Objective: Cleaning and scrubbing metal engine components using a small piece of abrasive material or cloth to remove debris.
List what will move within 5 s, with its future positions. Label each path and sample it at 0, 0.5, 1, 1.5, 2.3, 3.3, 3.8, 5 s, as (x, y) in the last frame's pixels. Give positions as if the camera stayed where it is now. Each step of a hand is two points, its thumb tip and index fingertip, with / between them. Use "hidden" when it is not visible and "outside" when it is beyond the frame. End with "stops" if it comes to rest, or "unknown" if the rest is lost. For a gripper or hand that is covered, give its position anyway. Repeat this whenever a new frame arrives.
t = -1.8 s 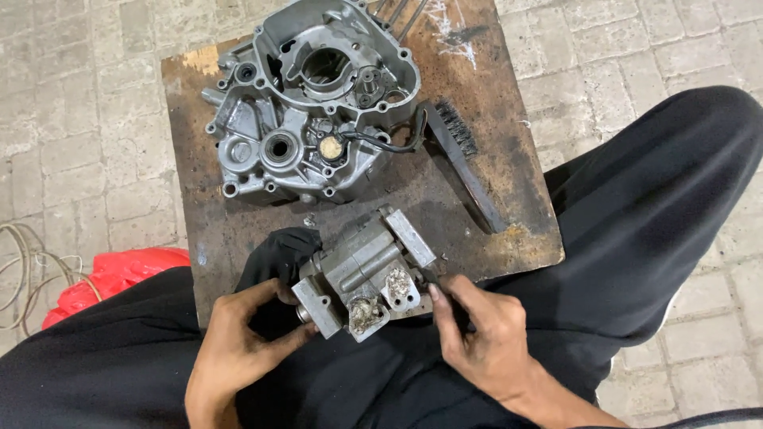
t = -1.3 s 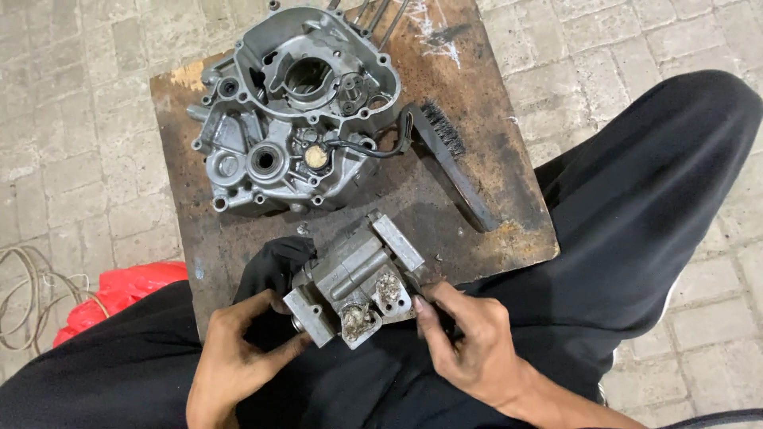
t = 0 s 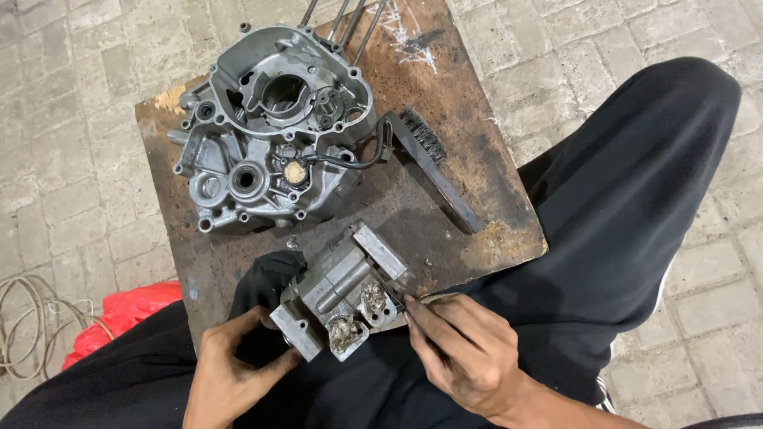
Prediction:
thin flat metal scraper blade: (411, 310) (410, 314) (406, 308) (408, 309) (411, 322) (413, 309) (414, 314) (427, 303)
right hand: (409, 317)/(408, 301) (413, 320)/(409, 305) (412, 316)/(408, 300) (409, 313)/(406, 302) (408, 327)/(409, 322) (414, 313)/(410, 305) (410, 320)/(409, 318) (436, 315)/(434, 312)

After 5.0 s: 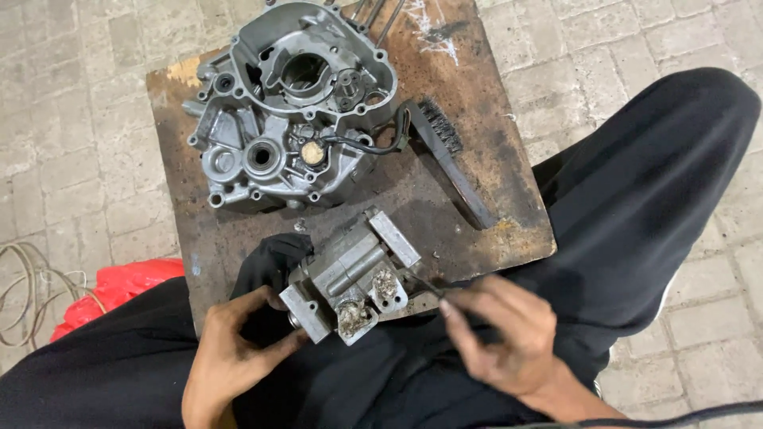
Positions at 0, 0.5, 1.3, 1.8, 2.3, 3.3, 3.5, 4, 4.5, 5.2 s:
small grey metal engine housing with mounting brackets: (351, 275) (353, 266) (350, 263) (365, 265) (368, 265) (367, 265) (367, 265) (367, 265) (364, 262) (366, 256)
thin flat metal scraper blade: (438, 293) (449, 270) (441, 284) (442, 280) (440, 282) (439, 279) (440, 279) (448, 281) (457, 258) (447, 251)
left hand: (298, 340)/(285, 316) (295, 318)/(288, 289) (290, 325)/(254, 248) (414, 312)/(361, 219) (418, 301)/(368, 216) (412, 298)/(368, 220) (415, 291)/(369, 216) (419, 301)/(370, 218) (406, 284)/(370, 215) (418, 283)/(379, 210)
right hand: (445, 305)/(444, 302) (459, 278)/(450, 263) (443, 295)/(441, 283) (439, 290)/(445, 294) (437, 293)/(435, 286) (436, 289)/(445, 292) (436, 288)/(444, 291) (441, 284)/(447, 291) (457, 272)/(448, 254) (446, 256)/(442, 251)

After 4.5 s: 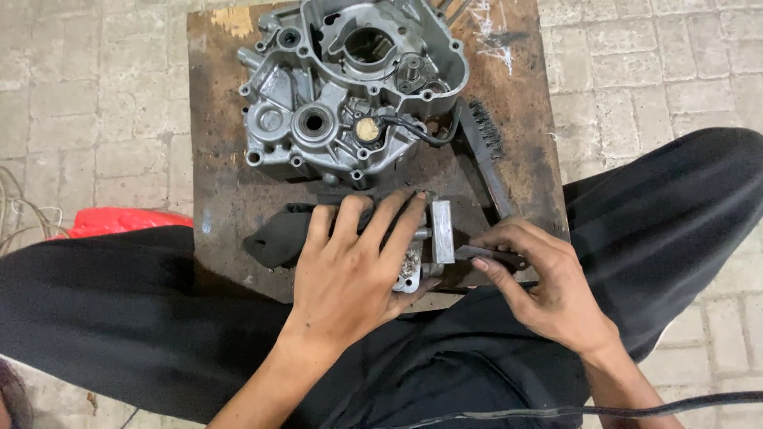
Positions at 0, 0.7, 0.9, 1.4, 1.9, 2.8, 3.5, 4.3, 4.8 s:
thin flat metal scraper blade: (482, 254) (475, 244) (476, 244) (475, 243) (466, 263) stops
right hand: (478, 268)/(473, 248) (473, 249)/(469, 244) (475, 248)/(469, 241) (474, 249)/(468, 248) (467, 256)/(467, 275) (467, 260)/(472, 279) stops

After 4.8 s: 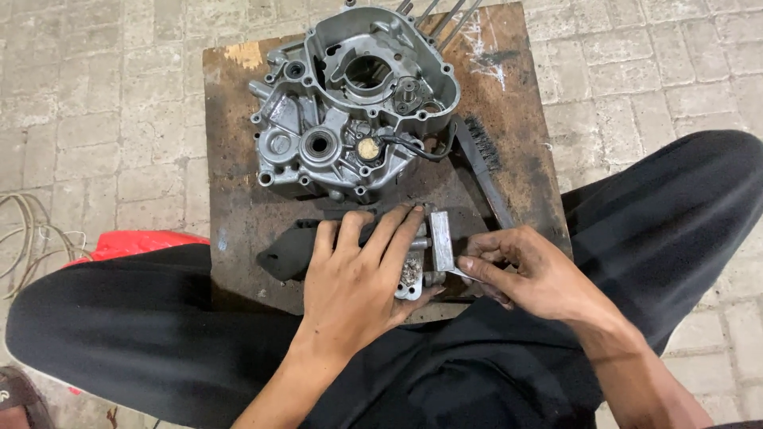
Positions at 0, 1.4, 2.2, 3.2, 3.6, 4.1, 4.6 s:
thin flat metal scraper blade: (466, 274) (466, 274) (470, 269) (478, 264) stops
left hand: (432, 281)/(412, 207) (437, 286)/(414, 206) (440, 285)/(455, 252) (446, 284)/(465, 236) (444, 286)/(464, 238) (444, 287)/(468, 243) (449, 289)/(468, 236)
right hand: (462, 268)/(475, 289) (463, 269)/(473, 287) (464, 264)/(463, 264) (474, 268)/(473, 269) (473, 268)/(471, 267) (482, 273)/(470, 262) (479, 273)/(467, 263)

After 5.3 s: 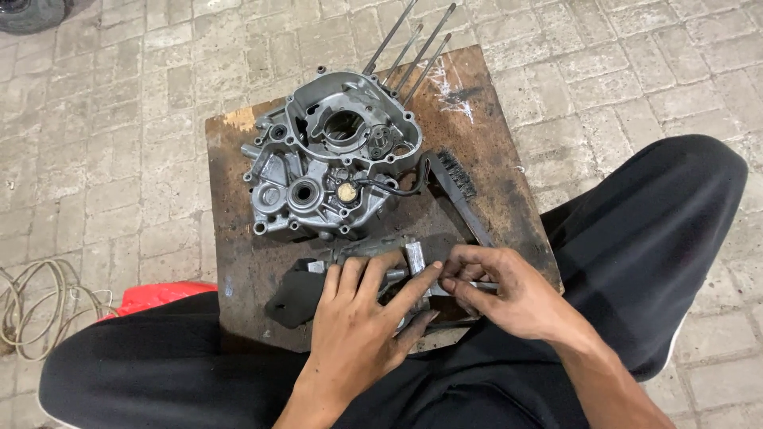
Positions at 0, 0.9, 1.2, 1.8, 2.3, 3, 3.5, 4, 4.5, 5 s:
left hand: (427, 311)/(435, 261) (431, 304)/(425, 282) (430, 316)/(435, 261) (428, 324)/(434, 256) (429, 310)/(434, 268) (426, 315)/(432, 253) (411, 291)/(413, 257) (403, 316)/(377, 245) (404, 314)/(373, 234) (404, 296)/(374, 231)
right hand: (452, 291)/(442, 286) (448, 295)/(453, 280) (446, 290)/(448, 285) (449, 286)/(453, 279) (449, 290)/(447, 280) (450, 285)/(451, 275) (457, 292)/(448, 289) (462, 290)/(460, 281) (464, 289)/(458, 276) (457, 299)/(453, 286)

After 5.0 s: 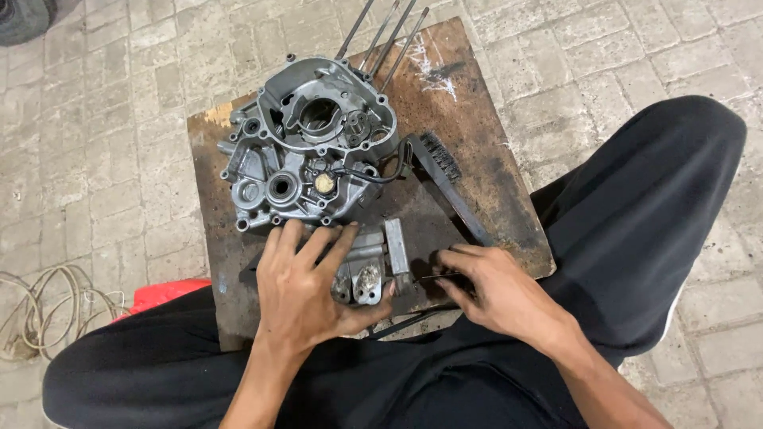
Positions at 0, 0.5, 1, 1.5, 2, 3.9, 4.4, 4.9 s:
small grey metal engine housing with mounting brackets: (351, 262) (356, 277) (359, 276) (357, 277) (357, 278) (358, 288) (363, 282) (366, 288)
thin flat metal scraper blade: (442, 275) (438, 292) (425, 296) (420, 296) (420, 296) hidden outside (503, 13)
left hand: (390, 289)/(353, 226) (361, 249)/(340, 238) (365, 245)/(340, 235) (362, 245)/(337, 231) (363, 245)/(338, 233) (397, 306)/(355, 276) (395, 298)/(354, 268) (403, 305)/(362, 273)
right hand: (446, 287)/(442, 274) (446, 293)/(429, 286) (434, 291)/(431, 299) (444, 299)/(428, 291) (443, 301)/(426, 291) unknown

